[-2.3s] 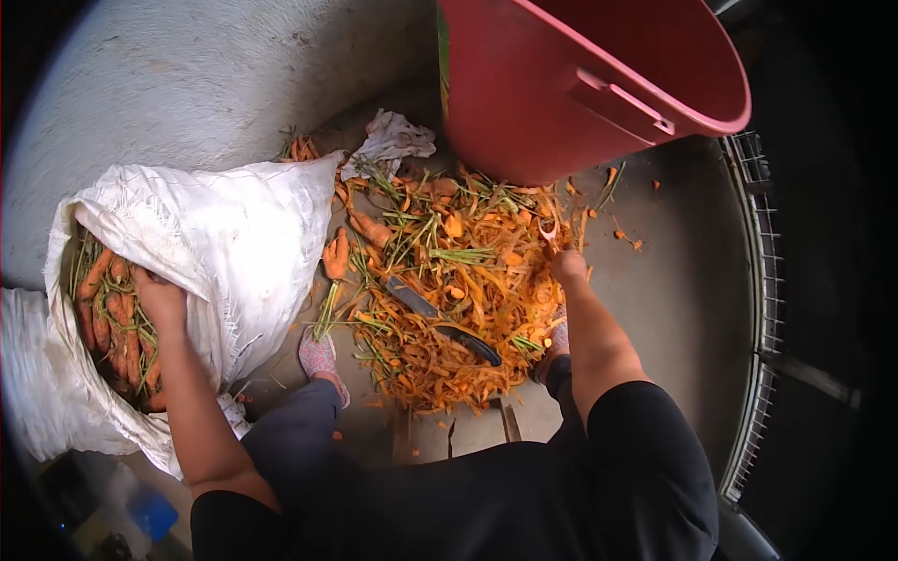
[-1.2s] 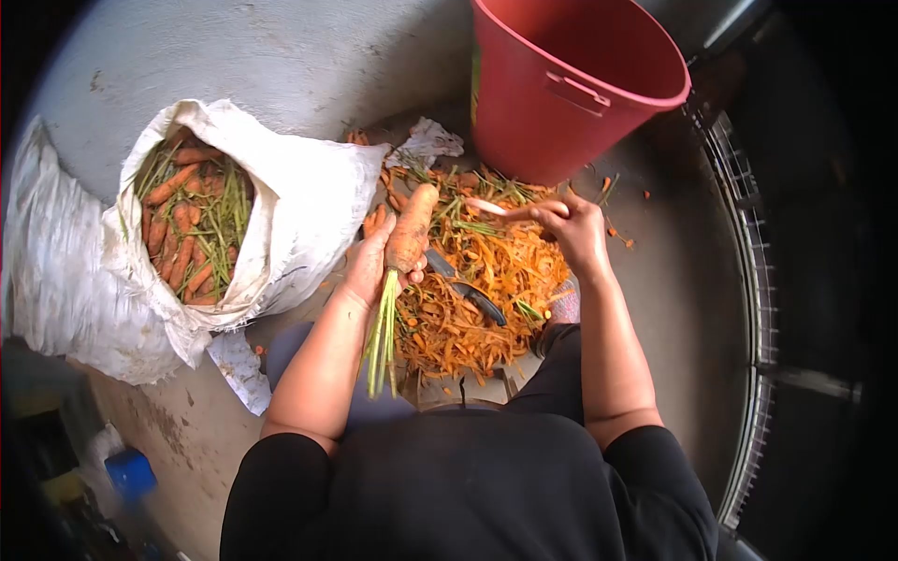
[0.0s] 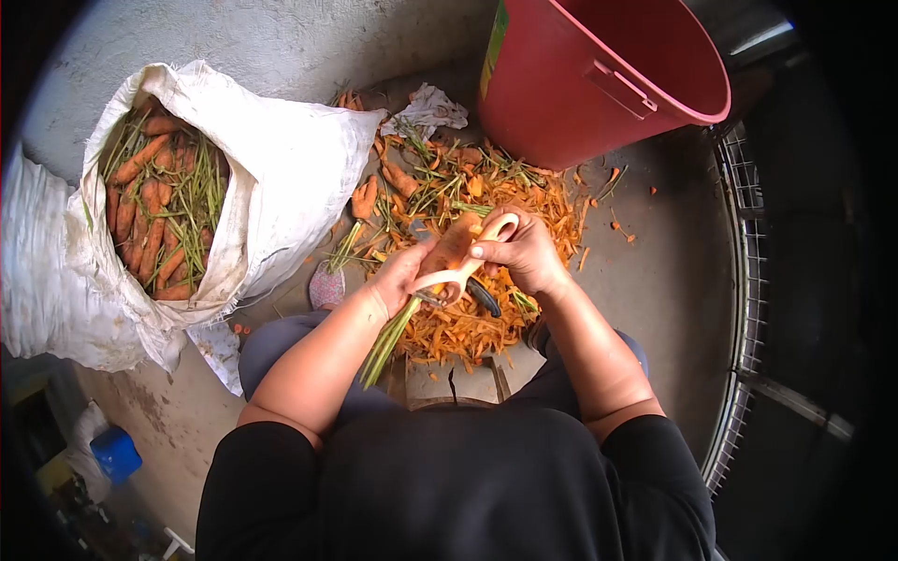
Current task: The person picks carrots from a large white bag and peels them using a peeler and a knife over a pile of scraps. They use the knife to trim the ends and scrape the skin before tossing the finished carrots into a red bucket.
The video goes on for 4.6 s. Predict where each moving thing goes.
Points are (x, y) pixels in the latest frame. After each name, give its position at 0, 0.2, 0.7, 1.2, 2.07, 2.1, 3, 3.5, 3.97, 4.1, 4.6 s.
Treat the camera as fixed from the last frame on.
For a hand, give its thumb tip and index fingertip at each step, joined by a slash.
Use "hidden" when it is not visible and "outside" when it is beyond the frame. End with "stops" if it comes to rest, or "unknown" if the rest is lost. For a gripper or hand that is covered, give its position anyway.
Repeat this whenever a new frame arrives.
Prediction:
thick orange carrot: (452, 248) (455, 263) (437, 237) (462, 266) (462, 269) (462, 268) (449, 252) (463, 267) (468, 282) stops
pale pink Y-shaped peeler: (463, 268) (541, 199) (517, 212) (505, 227) (540, 209) (532, 218) (497, 246) (531, 220) (551, 211) (493, 263) (539, 215)
left hand: (436, 227)/(460, 244) (443, 245)/(463, 268) (430, 225)/(446, 232) (452, 242)/(475, 258) (451, 248)/(474, 270) (450, 246)/(474, 268) (440, 239)/(464, 249) (455, 254)/(473, 266) (462, 265)/(480, 276) (455, 261)/(476, 267) (460, 263)/(479, 278)
right hand: (477, 238)/(485, 229) (556, 180)/(566, 185) (525, 196)/(537, 197) (522, 190)/(527, 195) (565, 175)/(566, 181) (556, 177)/(557, 182) (515, 196)/(522, 205) (556, 175)/(560, 183) (572, 176)/(577, 182) (504, 203)/(513, 208) (563, 173)/(568, 178)

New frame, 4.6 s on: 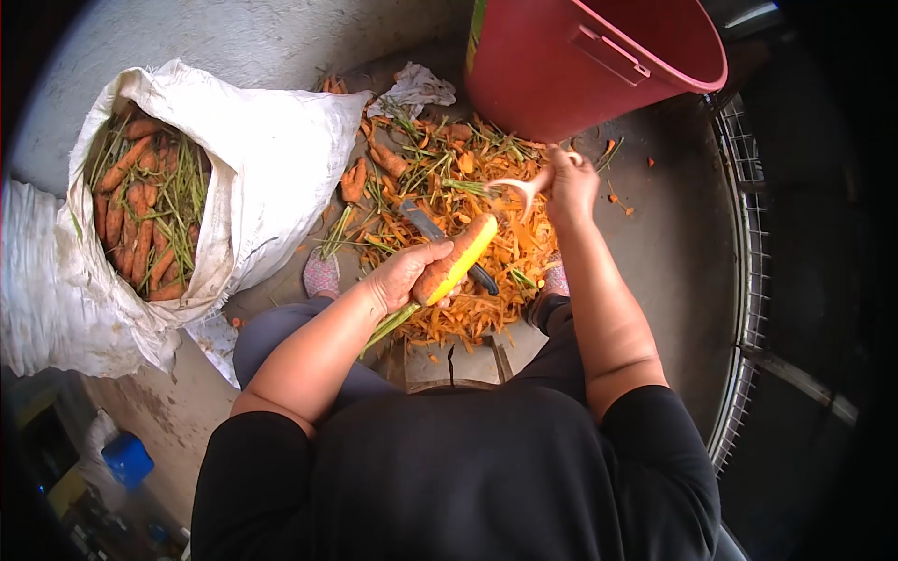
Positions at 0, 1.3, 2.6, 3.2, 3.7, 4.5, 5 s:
thick orange carrot: (456, 259) (450, 245) (450, 256) (439, 246) (424, 266) (433, 270) (431, 262)
pale pink Y-shaped peeler: (530, 188) (460, 254) (536, 181) (509, 169) (470, 231) (505, 210) (501, 207)
left hand: (448, 241)/(469, 256) (436, 219)/(465, 233) (438, 234)/(461, 251) (427, 224)/(453, 239) (415, 234)/(445, 255) (419, 247)/(443, 260) (421, 241)/(446, 249)
right hand: (554, 143)/(560, 149) (467, 189)/(480, 198) (566, 143)/(568, 153) (543, 144)/(547, 147) (490, 212)/(500, 220) (529, 181)/(535, 190) (526, 180)/(530, 188)

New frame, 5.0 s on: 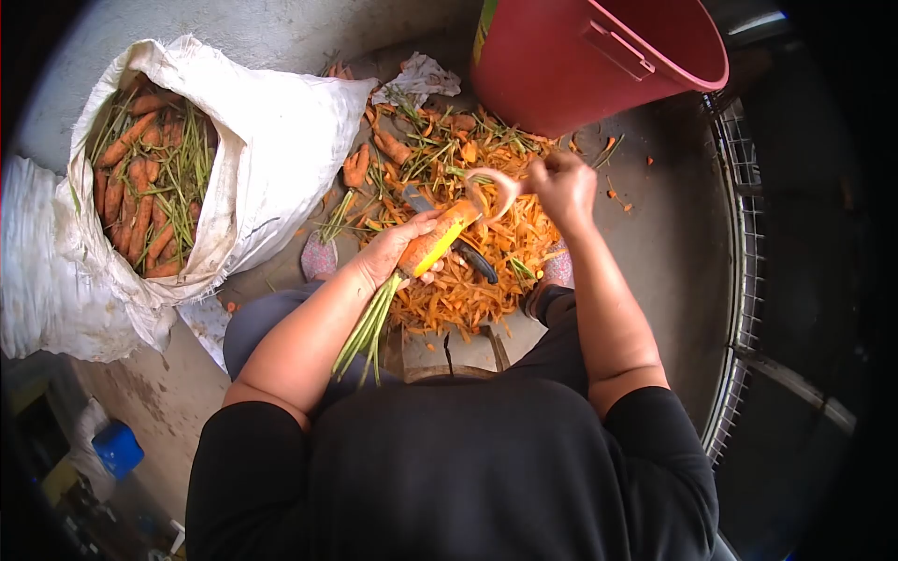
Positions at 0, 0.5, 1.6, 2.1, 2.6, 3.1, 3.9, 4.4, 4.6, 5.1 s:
thick orange carrot: (439, 238) (439, 238) (439, 241) (439, 244) (433, 237) (385, 203) (445, 218) (457, 223) (457, 220) (441, 205)
pale pink Y-shaped peeler: (509, 188) (508, 186) (449, 252) (462, 234) (510, 187) (468, 209) (477, 209) stops
black-handled kitchen knife: (457, 245) (457, 245) (457, 245) (457, 245) (457, 245) (457, 245) (517, 207) (487, 189) (482, 186) (501, 174)
left hand: (430, 217)/(454, 226) (433, 216)/(457, 229) (435, 223)/(455, 227) (434, 225)/(453, 235) (422, 213)/(443, 231) (396, 204)/(395, 196) (455, 242)/(450, 215) (463, 239)/(457, 217) (462, 234)/(458, 212) (459, 198)/(455, 192)
right hand: (534, 163)/(538, 171) (537, 161)/(541, 166) (474, 197)/(477, 202) (482, 190)/(486, 194) (537, 161)/(535, 170) (467, 248)/(475, 245) (517, 250)/(518, 217) (468, 241)/(501, 208) (466, 229)/(499, 208) (491, 194)/(500, 198)

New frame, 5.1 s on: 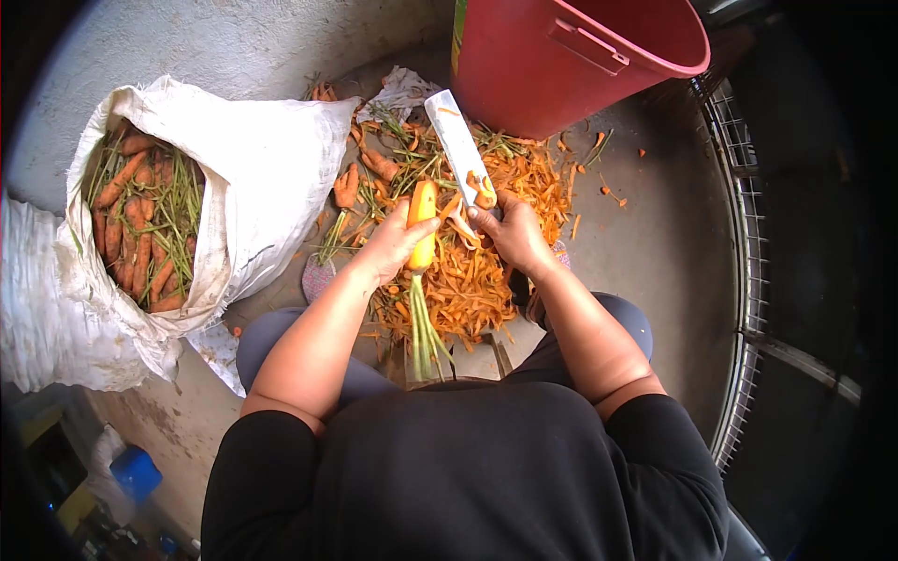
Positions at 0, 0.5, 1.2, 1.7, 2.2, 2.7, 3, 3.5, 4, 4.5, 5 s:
thick orange carrot: (421, 226) (434, 224) (429, 221) (429, 231) (436, 218) (418, 214) (422, 209) (432, 218) (433, 233) (427, 231) outside
black-handled kitchen knife: (477, 189) (479, 193) (474, 193) (451, 206) (493, 179) (433, 208) (423, 212) (452, 194) (459, 207) (456, 237) (495, 257)
left hand: (437, 218)/(435, 211) (450, 237)/(449, 221) (448, 237)/(441, 228) (449, 243)/(442, 238) (448, 227)/(446, 218) (411, 196)/(433, 201) (413, 197)/(432, 200) (422, 193)/(448, 204) (439, 249)/(430, 223) (422, 248)/(410, 225) outside
right hand: (469, 211)/(480, 213) (475, 212)/(492, 209) (474, 212)/(486, 210) (470, 233)/(471, 228) (484, 198)/(490, 203) (435, 238)/(453, 227) (434, 237)/(451, 232) (433, 236)/(472, 205) (443, 233)/(459, 220) (446, 215)/(449, 245) (488, 206)/(479, 244)

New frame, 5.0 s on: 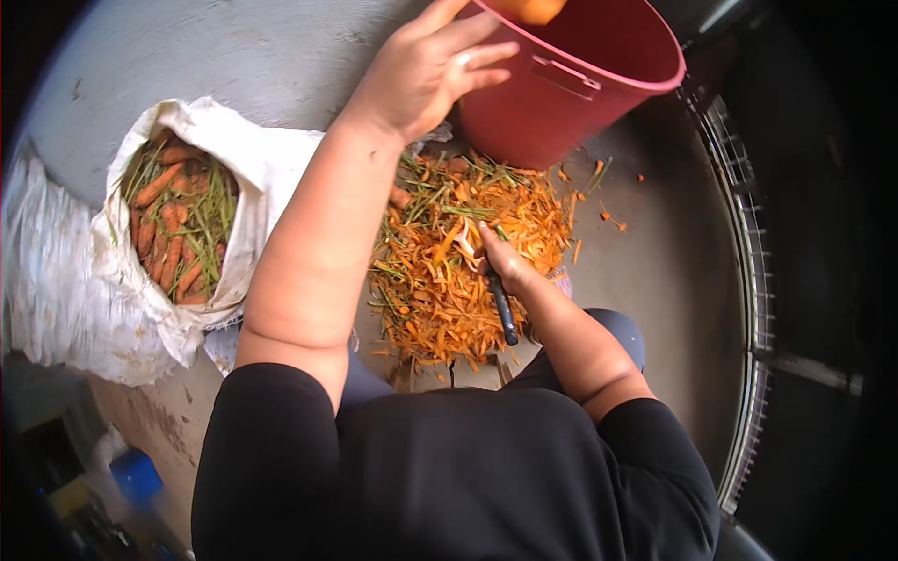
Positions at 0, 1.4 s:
black-handled kitchen knife: (490, 266) (482, 232)
left hand: (473, 7)/(504, 2) (229, 157)/(216, 150)
right hand: (482, 221)/(476, 256) (469, 260)/(476, 258)

